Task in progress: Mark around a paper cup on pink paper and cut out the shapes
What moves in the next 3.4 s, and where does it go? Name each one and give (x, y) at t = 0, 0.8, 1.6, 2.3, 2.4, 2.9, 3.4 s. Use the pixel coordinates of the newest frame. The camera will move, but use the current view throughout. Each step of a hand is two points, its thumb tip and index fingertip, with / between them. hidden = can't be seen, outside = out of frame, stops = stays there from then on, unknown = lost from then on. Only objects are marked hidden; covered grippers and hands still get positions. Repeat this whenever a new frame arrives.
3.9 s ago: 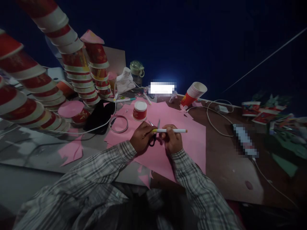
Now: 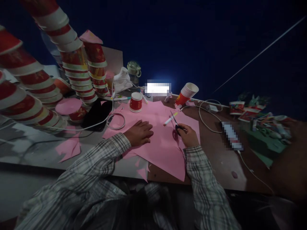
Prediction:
black-handled scissors: (177, 126) (172, 121) (174, 121) (175, 122) (175, 121) (166, 124) (157, 127)
thin metal ring: (116, 121) (116, 121) (117, 121) (153, 128) stops
large pink paper sheet: (159, 138) (153, 135) stops
left hand: (150, 140)/(152, 135) (150, 141)/(151, 132) (119, 129)/(118, 127) (149, 131)/(148, 133) (150, 131)/(149, 133) (138, 121)/(141, 120) (139, 124)/(141, 124)
right hand: (178, 128)/(177, 125) (168, 123)/(171, 120) (171, 124)/(169, 118) (172, 123)/(170, 117) (171, 123)/(169, 117) (161, 129)/(164, 119) (160, 134)/(157, 124)

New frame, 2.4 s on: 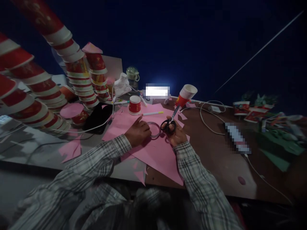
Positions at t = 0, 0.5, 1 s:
black-handled scissors: (170, 123) (164, 127) (156, 129)
left hand: (148, 134)/(148, 135) (137, 123)/(140, 123) (139, 127)/(140, 127)
right hand: (168, 125)/(167, 119) (160, 131)/(163, 121) (159, 136)/(156, 126)

